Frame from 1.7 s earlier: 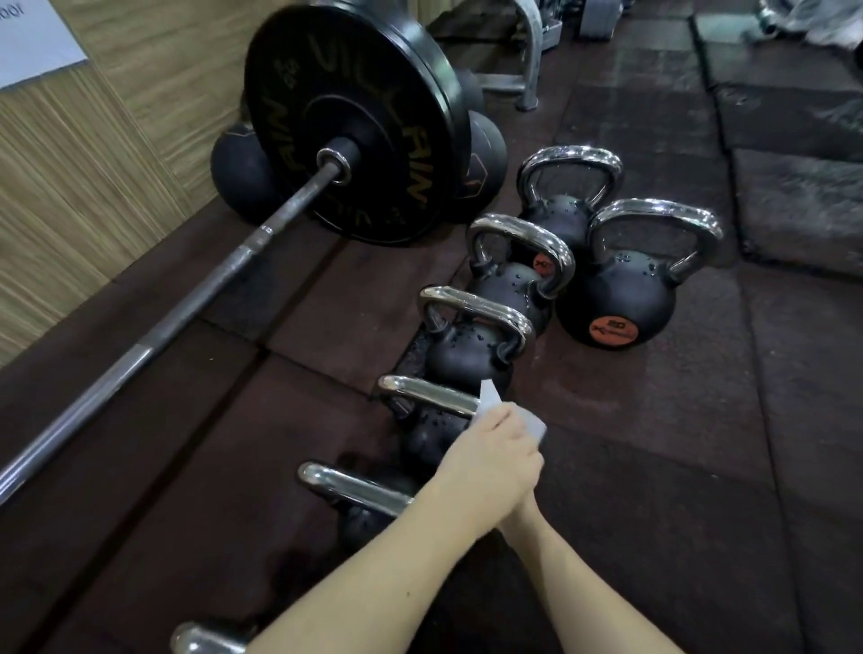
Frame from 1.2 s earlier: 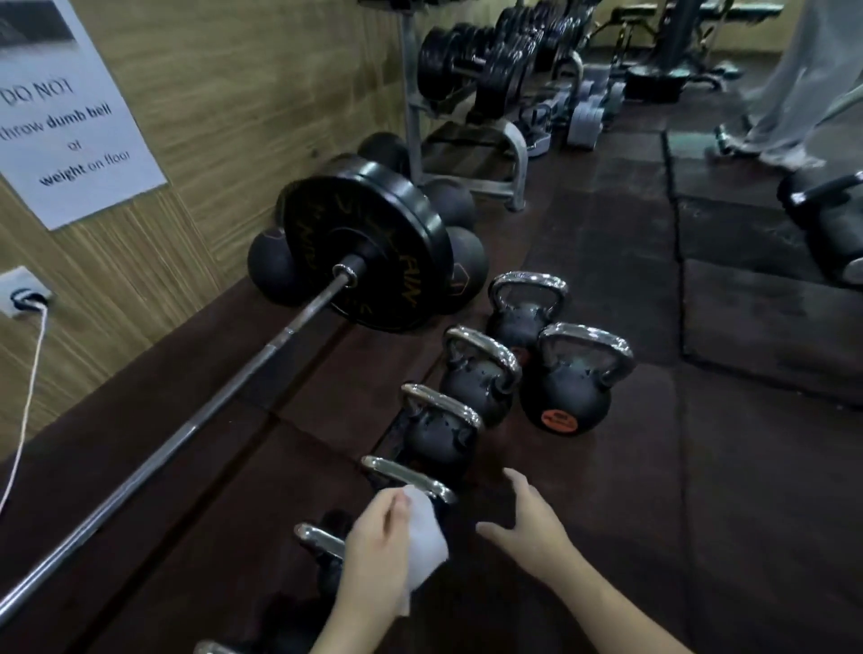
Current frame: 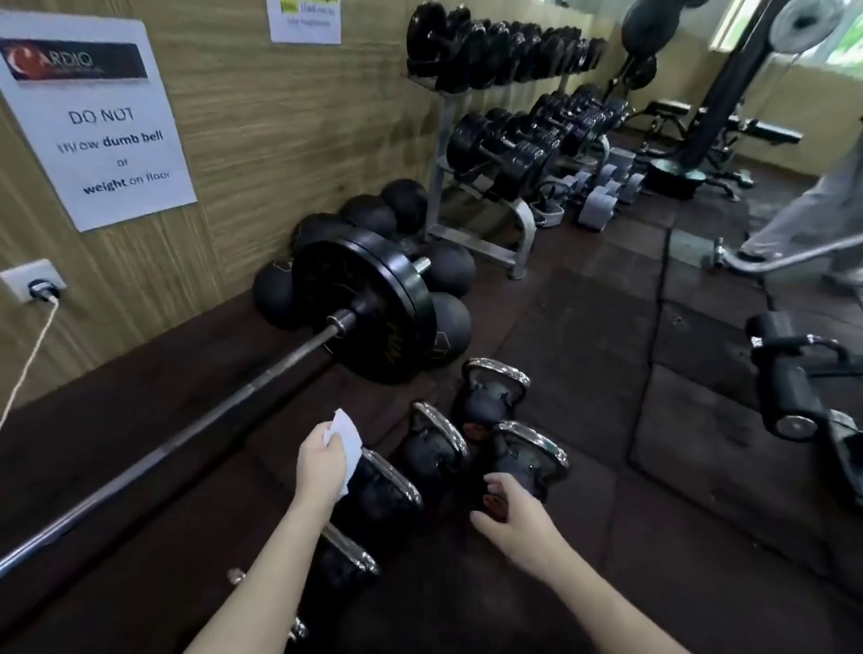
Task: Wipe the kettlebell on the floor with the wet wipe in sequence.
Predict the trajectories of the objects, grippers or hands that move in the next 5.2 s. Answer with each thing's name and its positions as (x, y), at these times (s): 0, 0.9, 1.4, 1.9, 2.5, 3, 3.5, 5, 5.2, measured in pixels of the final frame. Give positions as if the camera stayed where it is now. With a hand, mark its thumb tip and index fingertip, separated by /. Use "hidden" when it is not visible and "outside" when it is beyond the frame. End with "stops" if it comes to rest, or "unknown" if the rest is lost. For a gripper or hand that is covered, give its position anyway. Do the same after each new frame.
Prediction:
white wet wipe: (345, 445) (367, 444) (389, 466) (411, 487) (390, 461) (419, 495) (379, 445) (412, 418) (420, 396)
left hand: (333, 447)/(348, 441) (383, 451)/(392, 452) unknown
right hand: (472, 520)/(483, 484) (385, 520)/(400, 492) unknown

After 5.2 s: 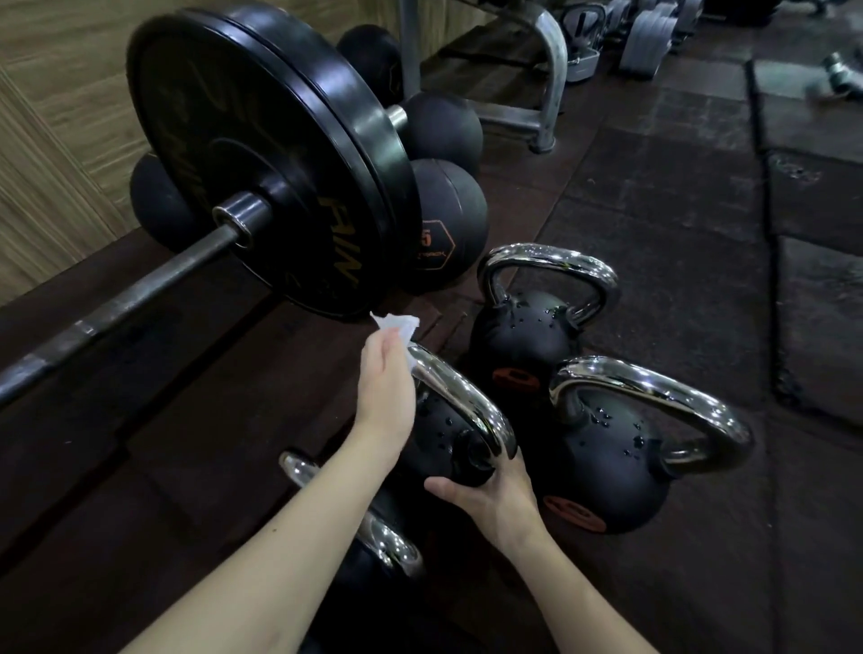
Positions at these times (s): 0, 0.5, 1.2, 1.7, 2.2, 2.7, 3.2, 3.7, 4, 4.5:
white wet wipe: (398, 330) (406, 330) (416, 331) (450, 365) (504, 412) (395, 348) (417, 396) (594, 331) (567, 345) (669, 381)

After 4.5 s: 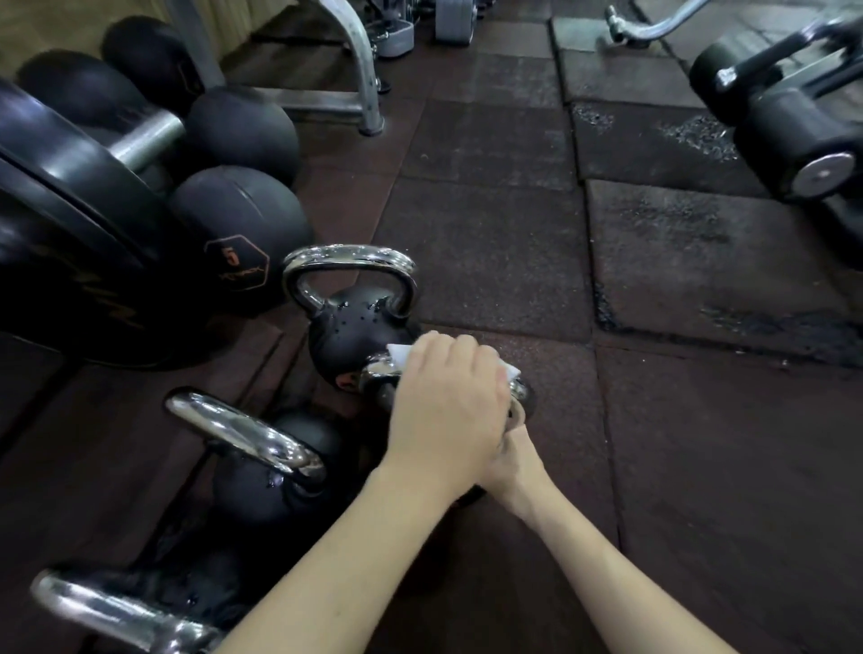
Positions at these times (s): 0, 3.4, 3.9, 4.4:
white wet wipe: (452, 359) (297, 296) (310, 265) (400, 307)
left hand: (483, 364)/(476, 373) (270, 269)/(292, 278) (388, 246)/(378, 264) (351, 401)/(345, 388)
right hand: (454, 447)/(474, 415) (432, 367)/(437, 318) (386, 358)/(389, 298) (396, 351)/(395, 318)

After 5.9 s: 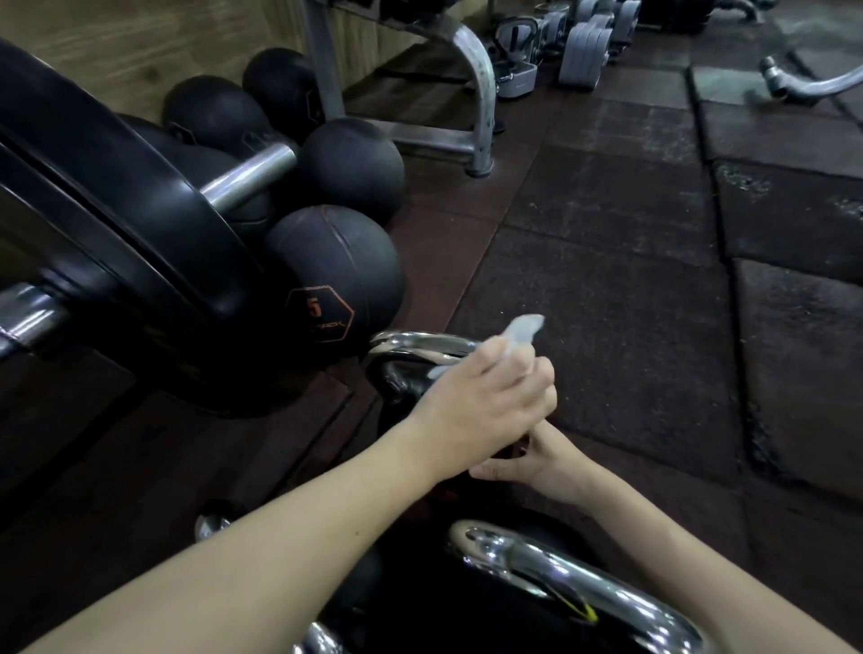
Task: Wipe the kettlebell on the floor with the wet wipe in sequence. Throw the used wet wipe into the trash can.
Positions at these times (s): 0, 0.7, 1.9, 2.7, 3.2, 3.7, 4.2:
white wet wipe: (512, 337) (384, 375) hidden hidden hidden hidden hidden
left hand: (519, 403)/(531, 381) (352, 330)/(381, 358) unknown

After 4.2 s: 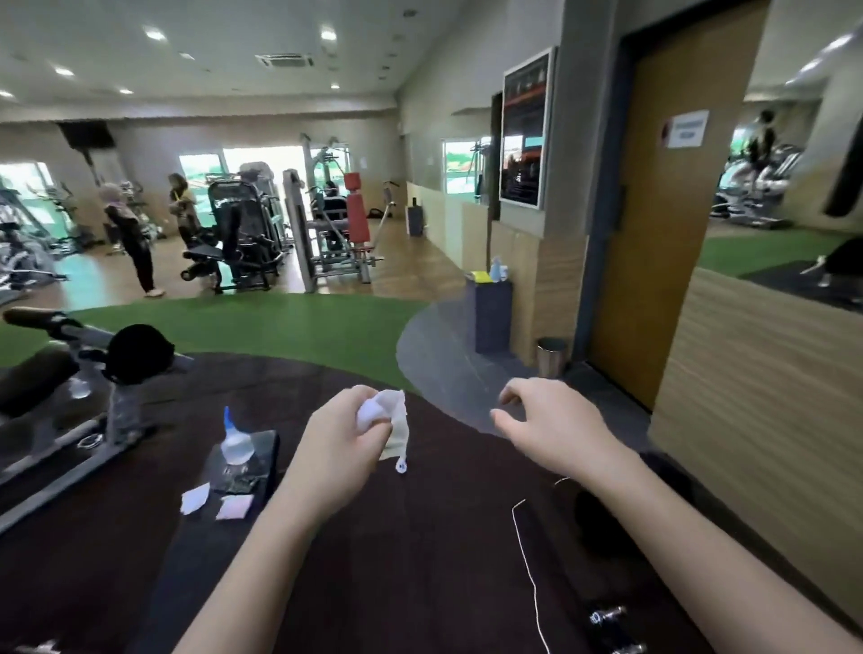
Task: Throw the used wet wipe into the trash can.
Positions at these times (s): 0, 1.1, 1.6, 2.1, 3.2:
white wet wipe: (386, 421) (486, 303) (501, 262) (526, 255) (555, 263)
left hand: (374, 423)/(385, 425) (482, 293)/(482, 298) (498, 255)/(496, 258) (522, 249)/(520, 248) (558, 256)/(557, 258)
right hand: (491, 407)/(497, 400) (510, 296)/(515, 301) (516, 262)/(521, 265) (541, 252)/(544, 254) (572, 247)/(575, 251)

